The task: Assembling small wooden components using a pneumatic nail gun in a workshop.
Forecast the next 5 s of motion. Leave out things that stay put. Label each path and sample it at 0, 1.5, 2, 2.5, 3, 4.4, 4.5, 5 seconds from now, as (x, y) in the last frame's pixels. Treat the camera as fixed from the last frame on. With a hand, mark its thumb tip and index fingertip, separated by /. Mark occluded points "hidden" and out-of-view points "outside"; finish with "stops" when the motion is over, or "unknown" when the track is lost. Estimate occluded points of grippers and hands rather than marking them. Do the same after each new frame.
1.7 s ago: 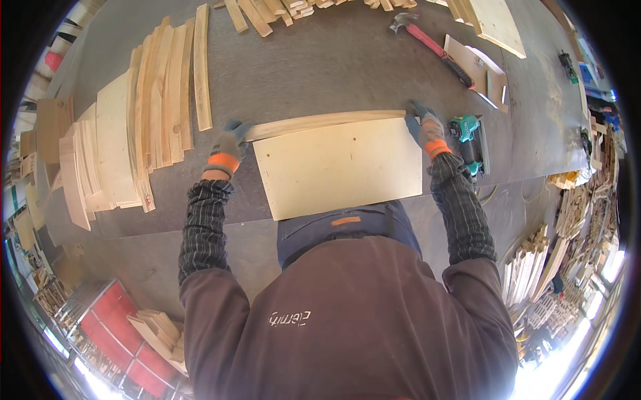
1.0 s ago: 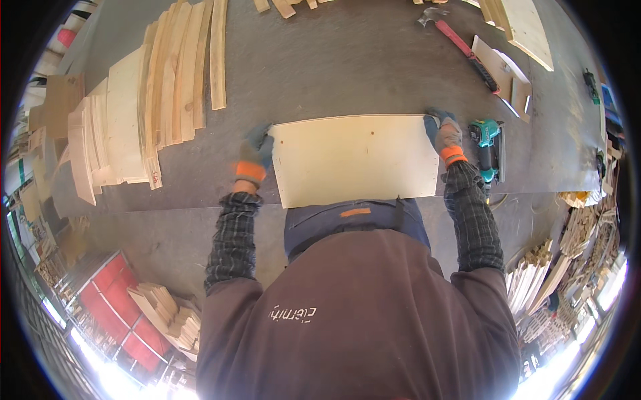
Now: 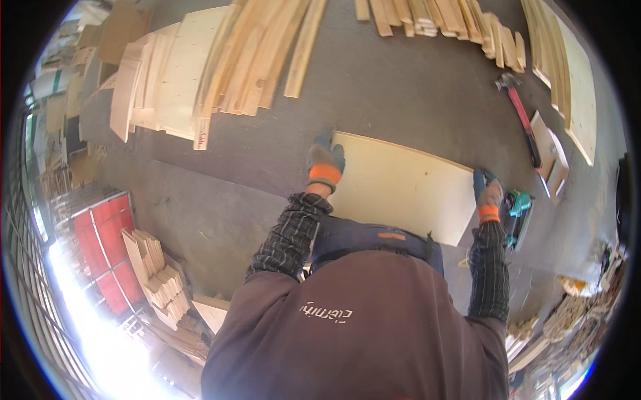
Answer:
long wooden strip: (406, 147) (314, 82) (327, 73) stops
long wooden strip: (304, 42) (304, 42) (312, 25) (356, 43) (423, 148) (415, 150) stops
left hand: (339, 143)/(334, 128) (309, 139)/(291, 136) (308, 78)/(293, 79) (319, 107)/(308, 98) (350, 126)/(355, 122) (335, 140)/(327, 135) stops
right hand: (480, 170)/(485, 167) (488, 181)/(493, 169) (487, 200)/(491, 188) (488, 203)/(493, 194) (490, 175)/(495, 162) (482, 178)/(484, 175) stops

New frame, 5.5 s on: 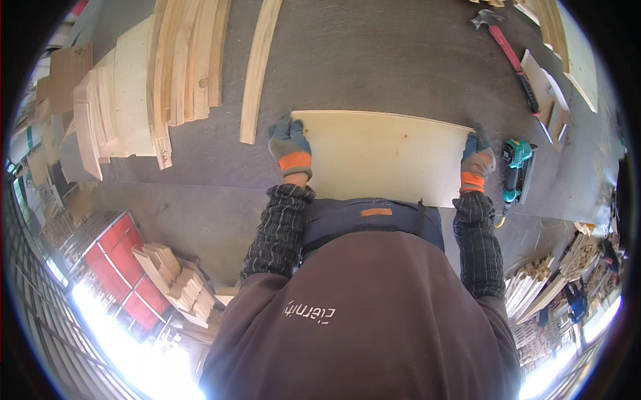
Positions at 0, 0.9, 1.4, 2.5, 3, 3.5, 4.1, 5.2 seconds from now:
rectangular plywood panel: (384, 158) (386, 155) (373, 152) (389, 158) (383, 159) (376, 159) (366, 161) (366, 154)
teal pneumatic nail gun: (517, 168) (517, 168) (517, 168) (493, 170) (507, 181) (460, 177) (332, 134) (385, 138)
left hand: (296, 123)/(290, 118) (328, 114)/(323, 101) (434, 123)/(434, 120) (429, 119)/(428, 118) (430, 118)/(428, 118) (327, 114)/(325, 101) (300, 110)/(304, 105) (298, 108)/(301, 103)
right hand: (472, 131)/(476, 123) (466, 124)/(470, 119) (465, 129)/(469, 121) (486, 182)/(482, 174) (499, 192)/(496, 182) (456, 189)/(453, 180) (340, 152)/(338, 140) (389, 154)/(386, 145)

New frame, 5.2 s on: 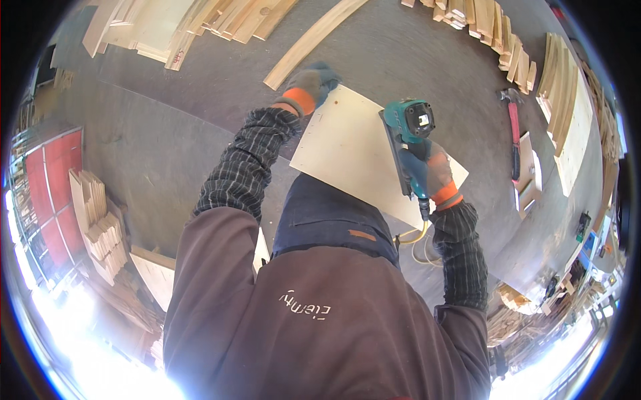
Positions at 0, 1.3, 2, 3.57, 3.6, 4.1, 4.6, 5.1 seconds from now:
rectangular plywood panel: (371, 152) (374, 156) (374, 156) (586, 181) (586, 168) (587, 137) stops
teal pneumatic nail gun: (408, 140) (464, 191) (474, 202) (496, 215) stops
left hand: (332, 83)/(336, 81) (324, 77)/(326, 75) (320, 77)/(322, 74) (355, 95)/(352, 85) (348, 100)/(345, 90) (291, 83)/(273, 67) (296, 58)/(282, 49) (166, 40)/(150, 49)
right hand: (406, 155)/(403, 147) (458, 199)/(455, 189) (468, 211)/(467, 200) (555, 232)/(552, 207) (564, 219)/(559, 196) (496, 179)/(493, 172) (442, 210)/(440, 205) (441, 238)/(437, 238)

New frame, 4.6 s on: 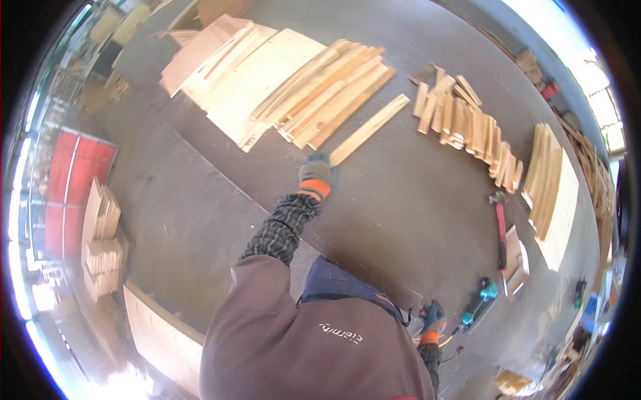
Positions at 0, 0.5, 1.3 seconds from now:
left hand: (335, 169)/(326, 159) (238, 117)/(222, 119) (234, 122)/(232, 127)
right hand: (436, 301)/(435, 298) (435, 328)/(431, 328) (431, 318)/(429, 318)

